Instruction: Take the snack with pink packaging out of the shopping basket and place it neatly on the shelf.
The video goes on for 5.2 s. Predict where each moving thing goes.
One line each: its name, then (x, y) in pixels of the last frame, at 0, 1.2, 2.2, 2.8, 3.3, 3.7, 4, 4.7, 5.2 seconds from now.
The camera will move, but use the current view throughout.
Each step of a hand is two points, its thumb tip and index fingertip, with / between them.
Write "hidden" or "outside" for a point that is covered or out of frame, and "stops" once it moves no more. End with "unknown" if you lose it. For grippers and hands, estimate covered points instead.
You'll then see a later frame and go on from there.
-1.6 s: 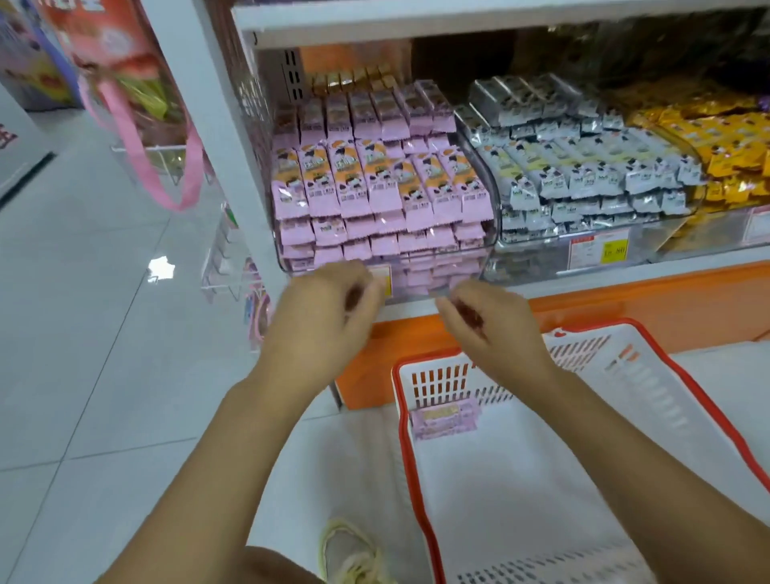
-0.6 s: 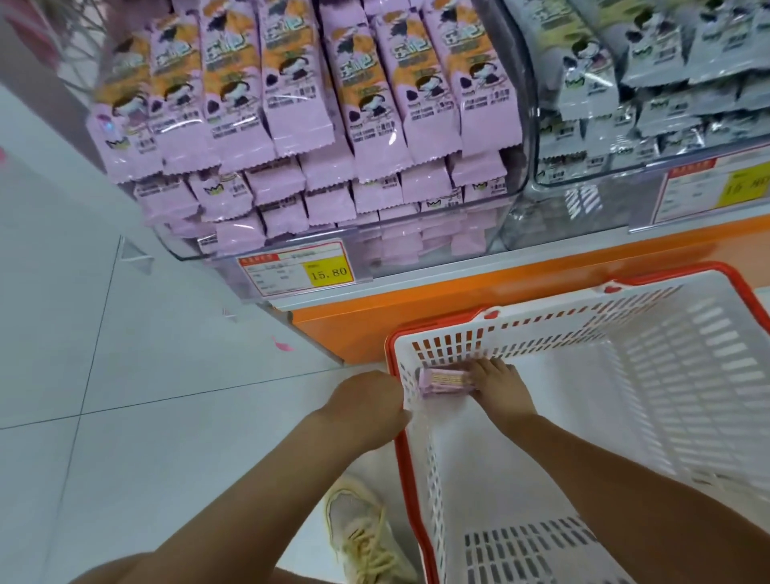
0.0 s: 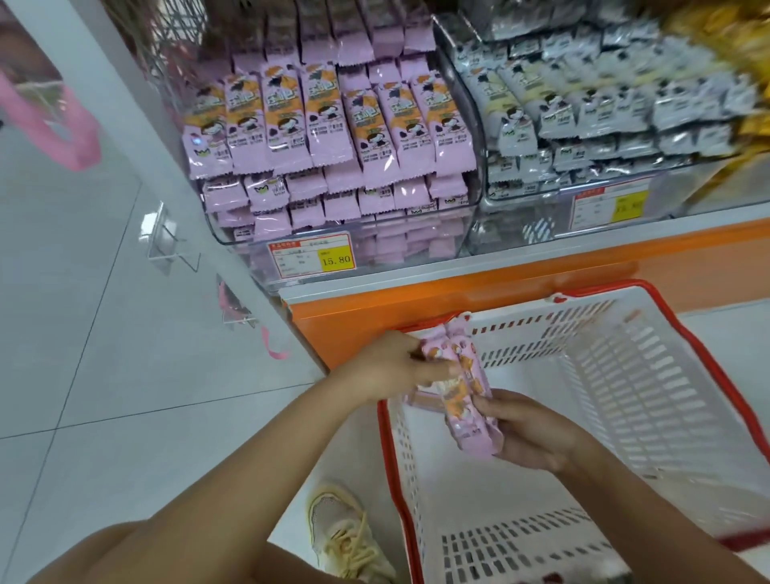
bunch of pink snack packets: (463, 388) (460, 247) (393, 99) (406, 98) stops
single pink snack packet: (426, 401) (426, 401) (426, 401) (436, 401) (436, 409) (452, 413) (477, 373) (538, 150) (442, 98)
left hand: (463, 369)/(436, 380) (459, 233)/(436, 254) (286, 167)/(251, 106) (399, 371)/(393, 360) (403, 388)/(399, 366) (417, 381)/(414, 352) (471, 363)/(470, 340) (426, 76)/(397, 29) (361, 154)/(274, 56)
right hand: (468, 410)/(437, 410) (436, 299)/(490, 198) (368, 63)/(392, 58) (453, 411)/(453, 395) (462, 421)/(464, 410) (471, 428)/(460, 428) (513, 405)/(471, 411) (553, 160)/(574, 89) (410, 86)/(432, 39)

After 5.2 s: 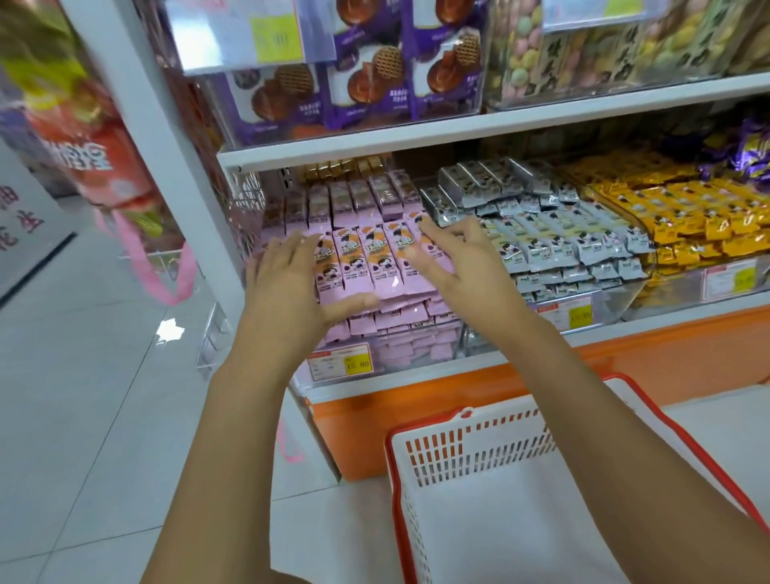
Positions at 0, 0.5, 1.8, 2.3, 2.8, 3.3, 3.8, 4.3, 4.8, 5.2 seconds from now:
left hand: (380, 296)/(320, 232) (359, 282)/(330, 251) (451, 262)/(428, 236) (487, 215)/(464, 188) (479, 213)/(449, 199) (517, 205)/(476, 173) (556, 216)/(512, 186) (616, 243)/(567, 195) (741, 247)/(696, 180) (705, 260)/(690, 185)
right hand: (409, 249)/(421, 216) (382, 297)/(356, 234) (510, 221)/(507, 181) (525, 185)/(521, 160) (500, 200)/(496, 159) (520, 175)/(515, 152) (524, 195)/(515, 184) (577, 168)/(560, 171) (740, 265)/(717, 187) (739, 256)/(710, 191)

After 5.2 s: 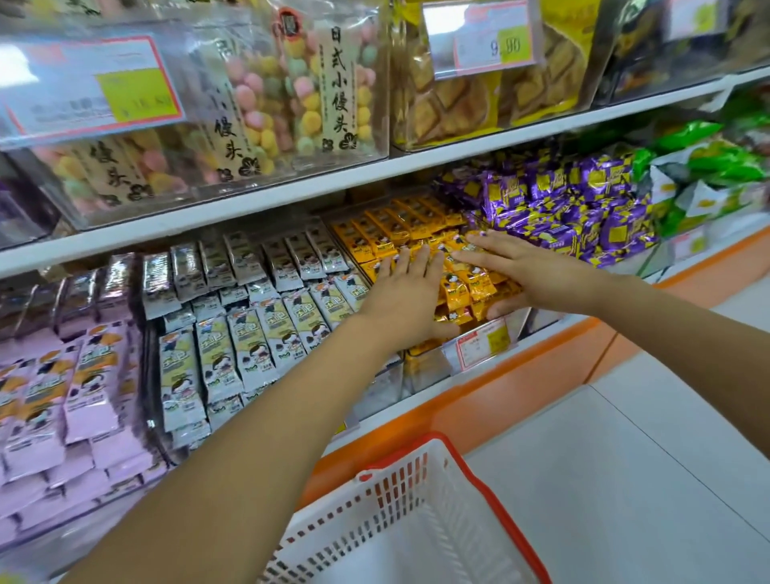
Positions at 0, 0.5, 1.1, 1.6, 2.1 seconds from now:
left hand: (461, 324)/(440, 244) (460, 324)/(437, 245) (468, 289)/(437, 245) stops
right hand: (488, 316)/(455, 250) (477, 311)/(452, 252) (479, 309)/(460, 236) (486, 299)/(467, 244) (481, 301)/(469, 243)

